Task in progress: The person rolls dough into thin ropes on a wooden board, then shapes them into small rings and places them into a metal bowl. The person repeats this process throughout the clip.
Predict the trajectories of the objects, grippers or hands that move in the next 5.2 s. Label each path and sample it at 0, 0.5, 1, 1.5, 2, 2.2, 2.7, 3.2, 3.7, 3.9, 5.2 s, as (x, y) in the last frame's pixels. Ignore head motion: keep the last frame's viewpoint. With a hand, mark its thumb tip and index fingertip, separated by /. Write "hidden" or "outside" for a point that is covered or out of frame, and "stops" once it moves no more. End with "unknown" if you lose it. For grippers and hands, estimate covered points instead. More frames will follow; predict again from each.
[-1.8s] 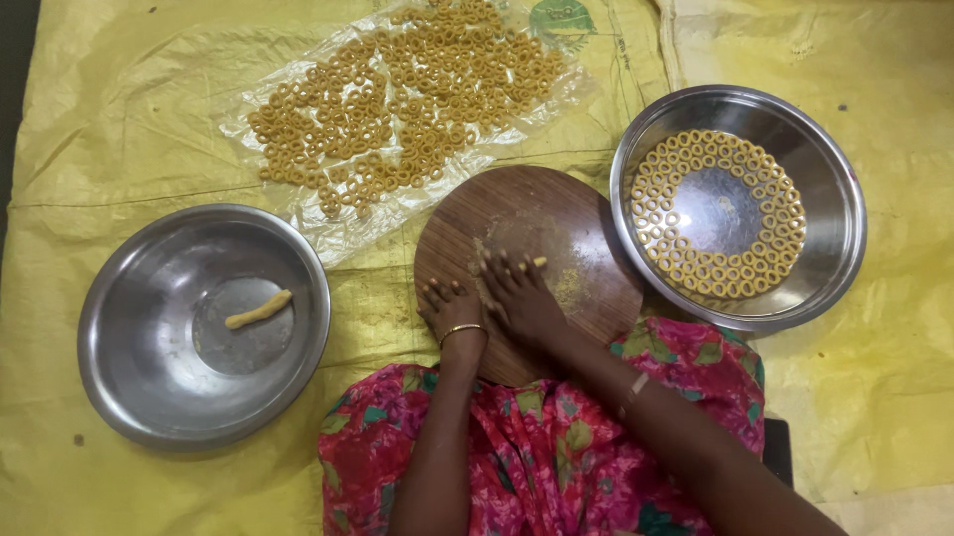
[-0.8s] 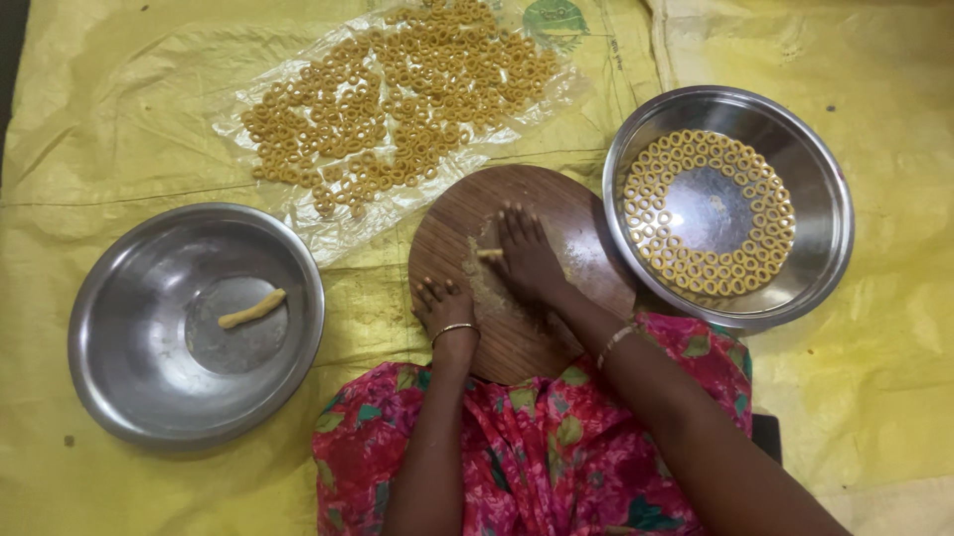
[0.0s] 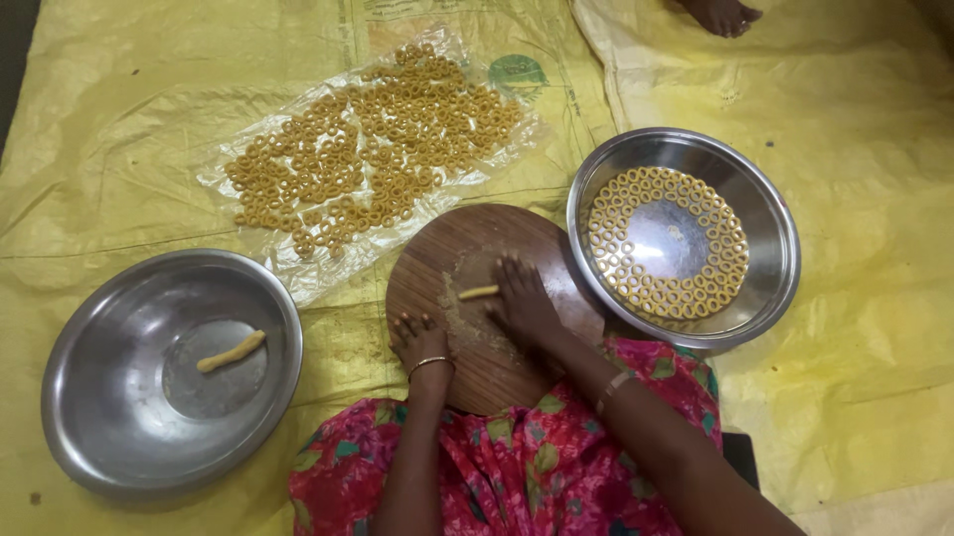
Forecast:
thin yellow dough rope: (493, 289) (510, 305) (490, 304) (478, 292) (481, 278) (487, 287) (488, 277) (491, 289) (482, 276) (480, 295) (481, 292)
left hand: (453, 357)/(423, 315) (469, 353)/(437, 309) (532, 341)/(492, 295) (514, 310)/(492, 267) (534, 283)/(511, 252) (540, 309)/(521, 271) (535, 280)/(510, 244) (492, 358)/(451, 308) (450, 348)/(405, 301) (453, 344)/(407, 297) (444, 334)/(400, 292)
right hand: (486, 305)/(499, 261) (544, 330)/(543, 300) (548, 290)/(544, 271) (542, 285)/(537, 268) (549, 281)/(546, 266) (553, 282)/(550, 266) (555, 283)/(553, 266) (507, 327)/(508, 289) (474, 303)/(479, 262) (474, 338)/(481, 296) (456, 341)/(454, 301)

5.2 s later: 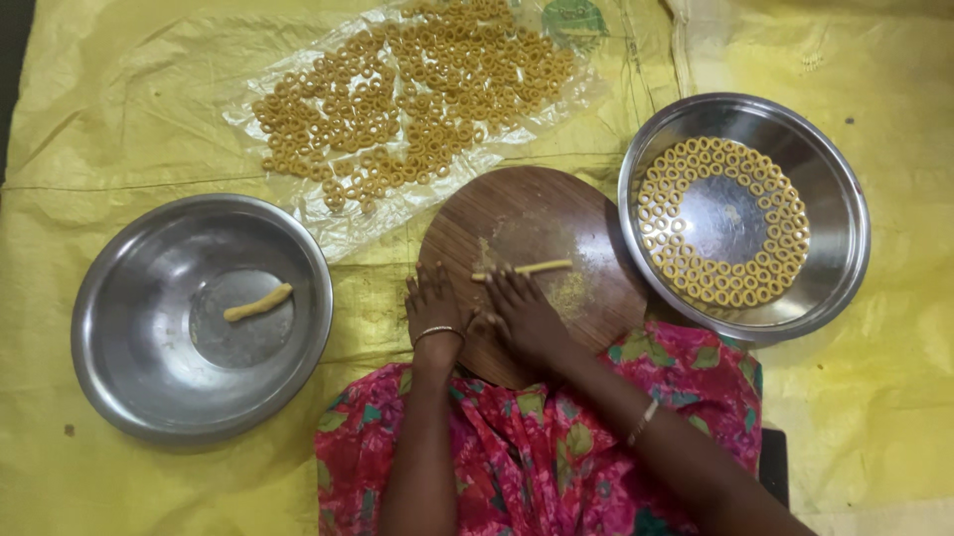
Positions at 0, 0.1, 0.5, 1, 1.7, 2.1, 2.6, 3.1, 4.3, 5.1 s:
thin yellow dough rope: (522, 270) (521, 269) (514, 256) (506, 245) (514, 277) (516, 279) (527, 262) (527, 255) (518, 264) (508, 241)
left hand: (478, 308)/(435, 261) (476, 307)/(436, 262) (440, 308)/(418, 266) (443, 309)/(413, 263) (438, 294)/(416, 265) (444, 289)/(425, 264) (470, 280)/(470, 272) (445, 264)/(442, 255) (437, 259)/(436, 250) (432, 261)/(432, 253)
right hand: (491, 317)/(492, 276) (487, 317)/(489, 276) (471, 294)/(471, 253) (457, 267)/(456, 229) (557, 277)/(558, 265) (564, 279)/(561, 261) (578, 263)/(578, 250) (511, 288)/(521, 248) (479, 305)/(490, 265) (457, 267)/(461, 230)

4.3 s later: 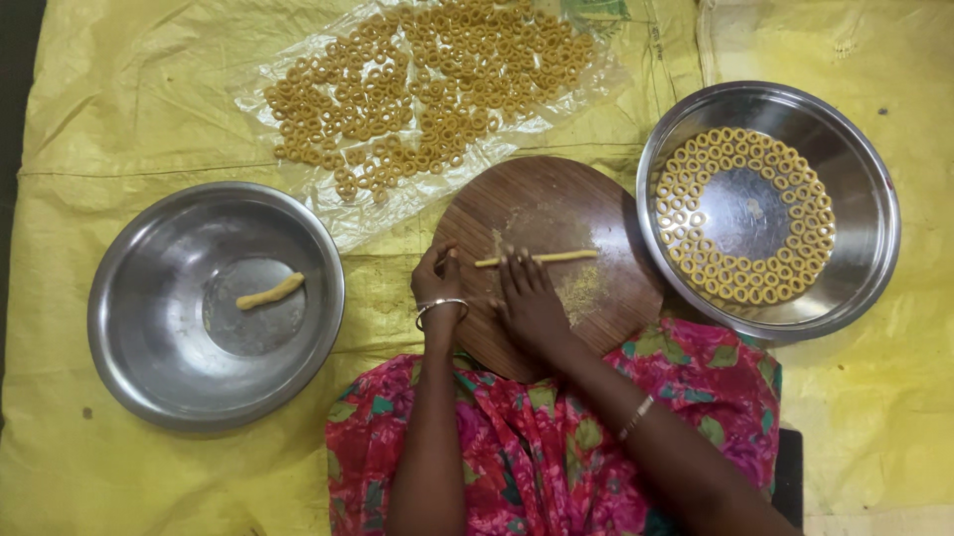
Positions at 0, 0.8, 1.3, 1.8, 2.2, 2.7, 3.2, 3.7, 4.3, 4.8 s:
thin yellow dough rope: (535, 259) (525, 236) (531, 263) (535, 272) (531, 252) (538, 275) (537, 246) (542, 270) (546, 272) (549, 266)
left hand: (453, 253)/(452, 243) (448, 254)/(448, 246) (449, 254)/(449, 245) (452, 254)/(452, 248) (451, 257)/(451, 249) (456, 260)/(456, 252) (454, 260)/(454, 253) (457, 260)/(456, 253) (467, 272)/(461, 258) (482, 283)/(486, 273)
right hand: (494, 300)/(506, 259) (473, 261)/(477, 223) (511, 295)/(514, 253) (526, 307)/(531, 265) (526, 267)/(536, 226) (559, 305)/(563, 267) (557, 256)/(570, 215) (578, 297)/(593, 256) (613, 289)/(609, 261) (608, 265)/(610, 253)

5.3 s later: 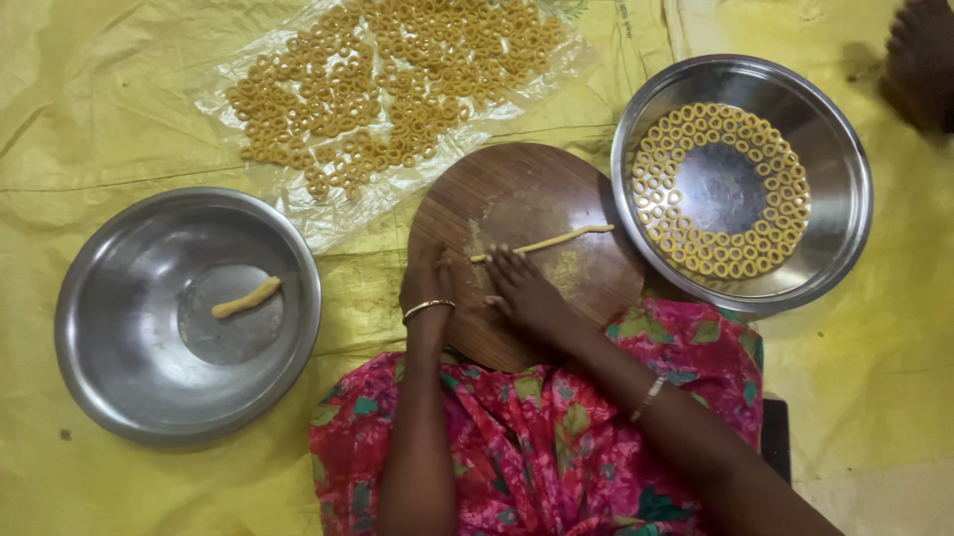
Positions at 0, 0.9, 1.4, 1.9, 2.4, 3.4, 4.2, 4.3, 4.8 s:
right hand: (486, 297)/(488, 253) (466, 300)/(462, 261) (463, 300)/(456, 260) (463, 304)/(458, 266) (464, 299)/(465, 258) (477, 304)/(479, 262) (481, 274)/(484, 233) (490, 303)/(493, 262) (500, 304)/(504, 261)

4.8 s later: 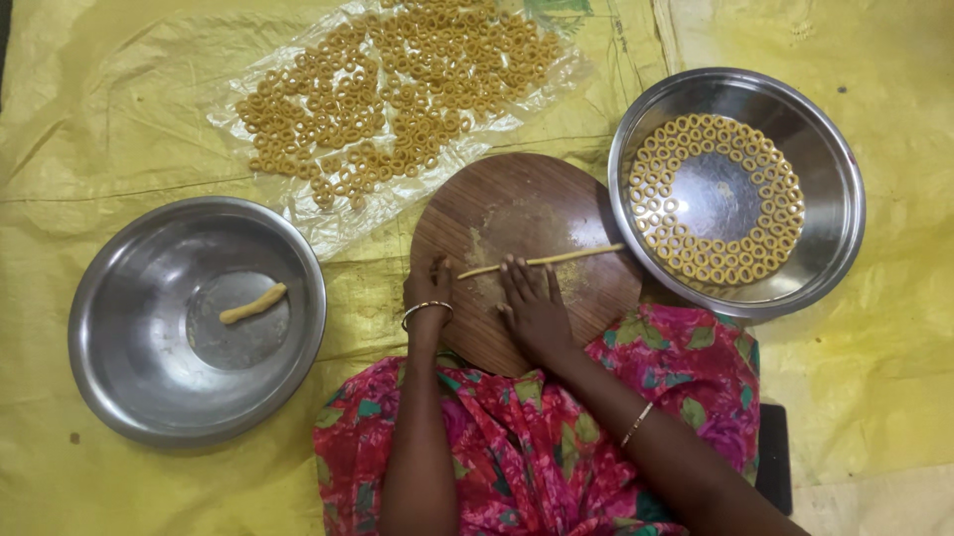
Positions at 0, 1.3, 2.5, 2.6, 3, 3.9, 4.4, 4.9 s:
thin yellow dough rope: (540, 261) (539, 244) (541, 249) (545, 259) (542, 242) (544, 261) (512, 259) (509, 261)
left hand: (446, 260)/(440, 253) (449, 262)/(444, 255) (451, 263)/(445, 256) (451, 263)/(445, 256) (450, 265)/(443, 256) (466, 270)/(465, 260) (422, 273)/(424, 267) (413, 278)/(417, 268)
right hand: (503, 306)/(506, 264) (513, 265)/(522, 229) (530, 272)/(543, 237) (534, 295)/(546, 256) (534, 252)/(550, 216) (577, 261)/(577, 249) (567, 248)/(566, 233) (554, 259)/(545, 252)

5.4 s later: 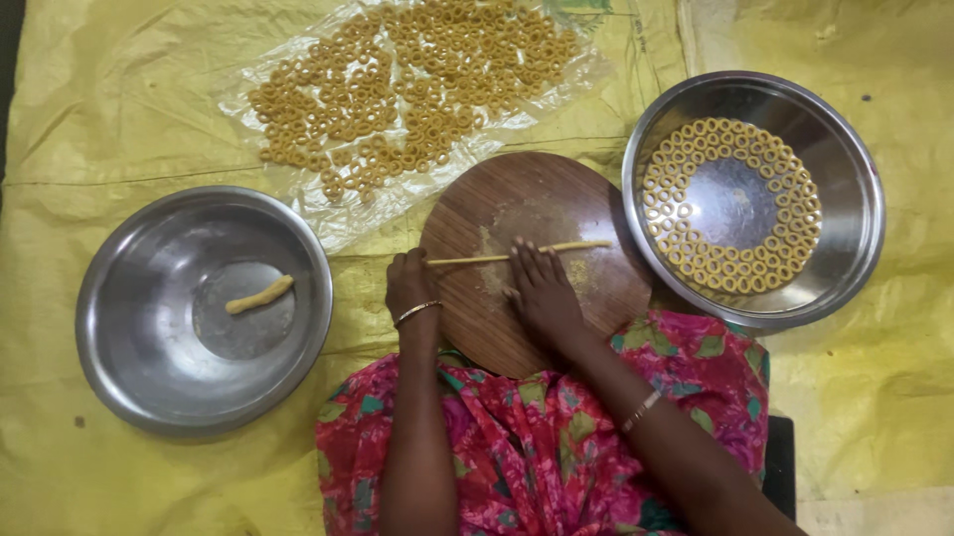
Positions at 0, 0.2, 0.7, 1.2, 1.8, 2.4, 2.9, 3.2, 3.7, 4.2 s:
right hand: (508, 290)/(515, 249) (507, 290)/(514, 247) (514, 286)/(519, 244) (525, 288)/(529, 247) (529, 268)/(535, 228) (533, 256)/(541, 219) (559, 282)/(556, 250) (536, 254)/(544, 215) (538, 255)/(548, 215) (549, 256)/(560, 218)

